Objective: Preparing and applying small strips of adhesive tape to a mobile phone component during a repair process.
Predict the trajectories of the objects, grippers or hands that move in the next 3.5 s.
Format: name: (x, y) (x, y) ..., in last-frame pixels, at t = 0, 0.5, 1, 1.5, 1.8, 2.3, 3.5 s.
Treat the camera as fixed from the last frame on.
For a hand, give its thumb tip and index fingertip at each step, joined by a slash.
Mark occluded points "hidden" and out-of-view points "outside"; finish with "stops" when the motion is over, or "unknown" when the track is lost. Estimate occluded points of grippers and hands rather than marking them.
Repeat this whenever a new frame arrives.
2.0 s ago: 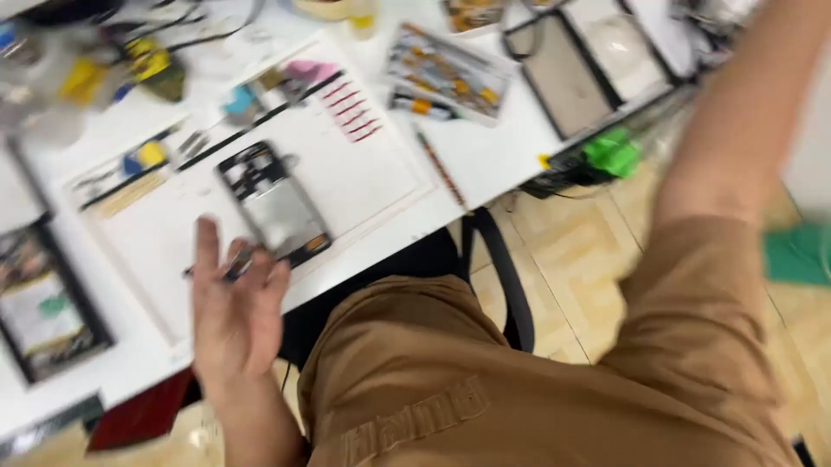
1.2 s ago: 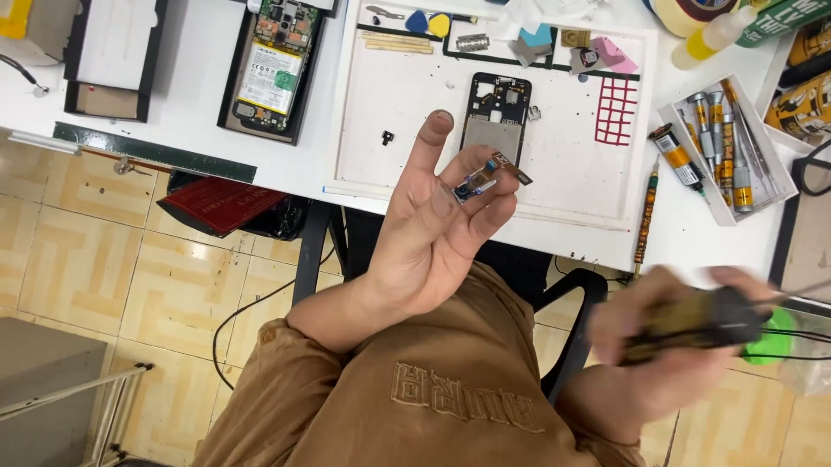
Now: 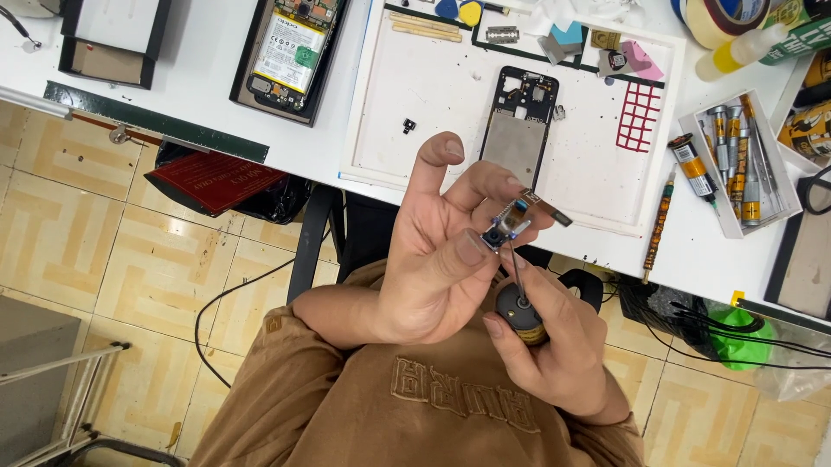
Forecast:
small phone camera module with flex cable: (509, 223) (510, 221) (512, 222) (492, 241) (487, 253) (485, 254) (476, 252)
black and yellow bottle with needle tip: (522, 313) (522, 311) (520, 311) (614, 320) (711, 338) (671, 322) (651, 316)
left hand: (484, 240)/(461, 163) (485, 234)/(462, 161) (487, 231)/(467, 162) (495, 277)/(434, 226) (465, 281)/(474, 261) (476, 287)/(464, 259) (469, 293)/(436, 261)
right hand: (490, 316)/(522, 265) (491, 315)/(522, 264) (490, 319)/(521, 267) (578, 322)/(601, 271) (665, 338)/(649, 281) (655, 348)/(600, 276) (595, 410)/(579, 267)

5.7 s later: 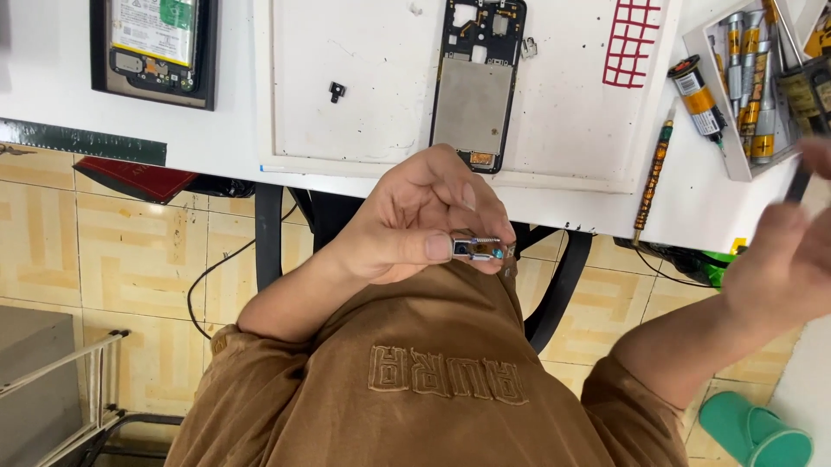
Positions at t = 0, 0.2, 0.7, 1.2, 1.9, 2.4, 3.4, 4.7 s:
small phone camera module with flex cable: (478, 248) (495, 252) (473, 251) (471, 245) (472, 232) (471, 238) (452, 228) (394, 211)
left hand: (450, 244)/(463, 207) (467, 251)/(477, 212) (444, 247)/(458, 214) (444, 238)/(460, 203) (449, 246)/(448, 216) (452, 243)/(439, 211) (438, 229)/(445, 203) (401, 230)/(389, 180)
right hand: (787, 195)/(806, 155) (523, 318)/(634, 280) (466, 279)/(523, 259) (468, 254)/(509, 245) (481, 241)/(516, 230) (486, 251)/(513, 228) (471, 229)/(481, 228) (405, 211)/(412, 180)

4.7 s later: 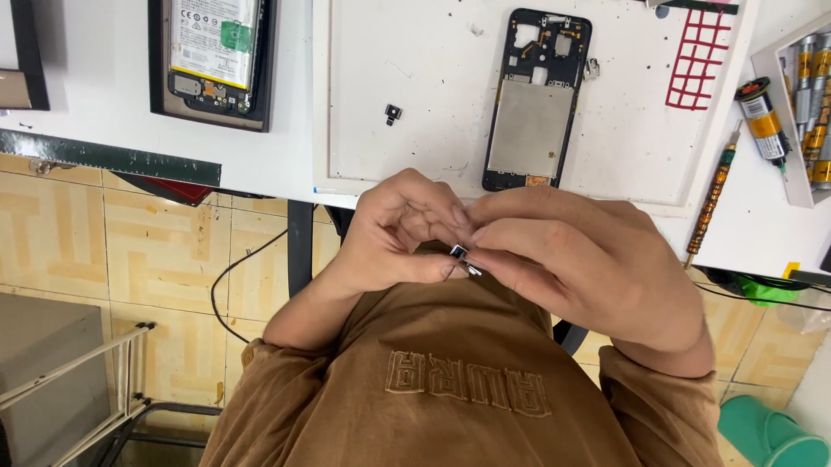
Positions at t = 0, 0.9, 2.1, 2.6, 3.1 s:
small phone camera module with flex cable: (461, 256) (461, 284) (444, 282) (423, 310) (423, 329)
left hand: (462, 270)/(452, 221) (454, 295)/(457, 263) (434, 291)/(436, 263) (422, 321)/(420, 282) (426, 340)/(414, 308)
right hand: (476, 260)/(489, 232) (571, 314)/(601, 302) outside unknown

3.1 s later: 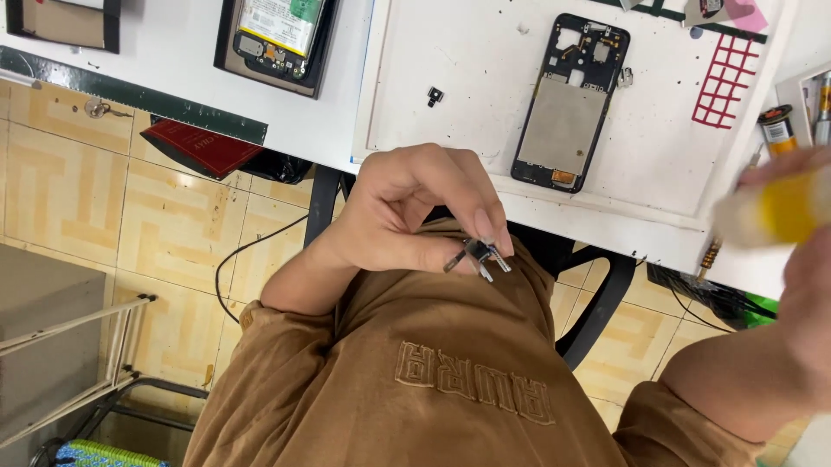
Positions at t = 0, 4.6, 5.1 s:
small phone camera module with flex cable: (479, 252) (508, 223) (516, 241)
thin orange patterned screwdriver: (710, 256) (710, 256) (759, 191)
left hand: (478, 267)/(477, 227) (503, 244)/(502, 198) (505, 254)/(520, 216)

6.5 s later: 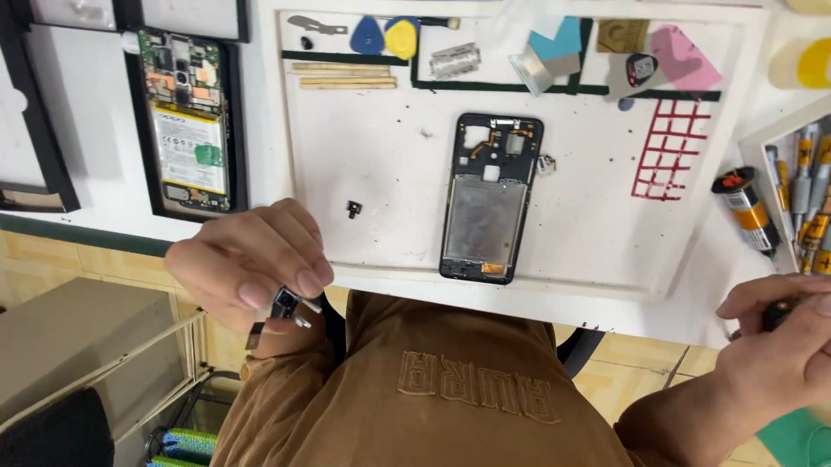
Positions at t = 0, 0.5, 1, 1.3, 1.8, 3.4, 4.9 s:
small phone camera module with flex cable: (284, 305) (237, 285) (228, 296) (219, 310) (216, 320) (217, 324) (233, 451)
small metal scalpel blade: (317, 25) (317, 25) (317, 25) (316, 25) (324, 34) (331, 36) hidden
left hand: (300, 321)/(256, 297) (252, 303)/(213, 275) (239, 311)/(204, 284) (233, 321)/(196, 295) (230, 331)/(197, 305) (224, 336)/(197, 306) (235, 460)/(207, 433)
right hand: (829, 292)/(792, 289) (763, 224)/(752, 235) (589, 136)/(603, 129) (319, 50)/(323, 44) (321, 42)/(324, 51) (315, 40)/(323, 43) unknown

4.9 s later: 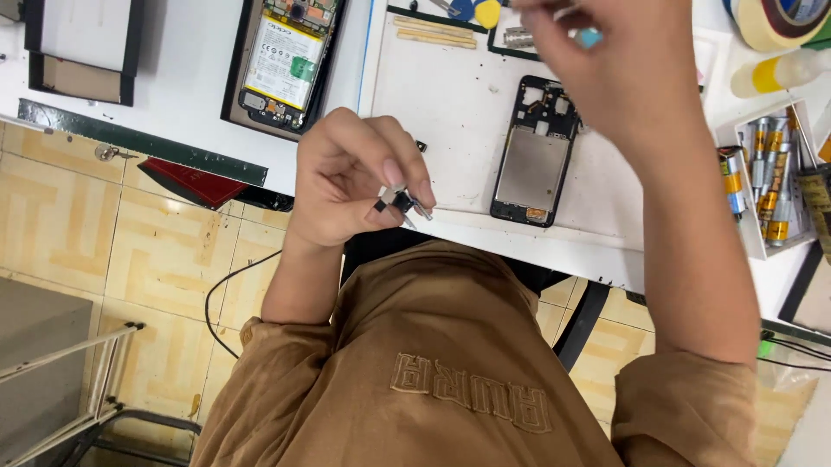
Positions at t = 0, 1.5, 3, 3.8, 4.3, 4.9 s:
small phone camera module with flex cable: (404, 202) (460, 336) (442, 114) (459, 118) (461, 111) (461, 111)
small metal scalpel blade: hidden (494, 378) (470, 13) stops
left hand: (401, 216)/(388, 178) (454, 352)/(453, 311) (436, 121)/(444, 82) (454, 128)/(463, 97) (441, 159)/(431, 169) (494, 238)/(480, 237)

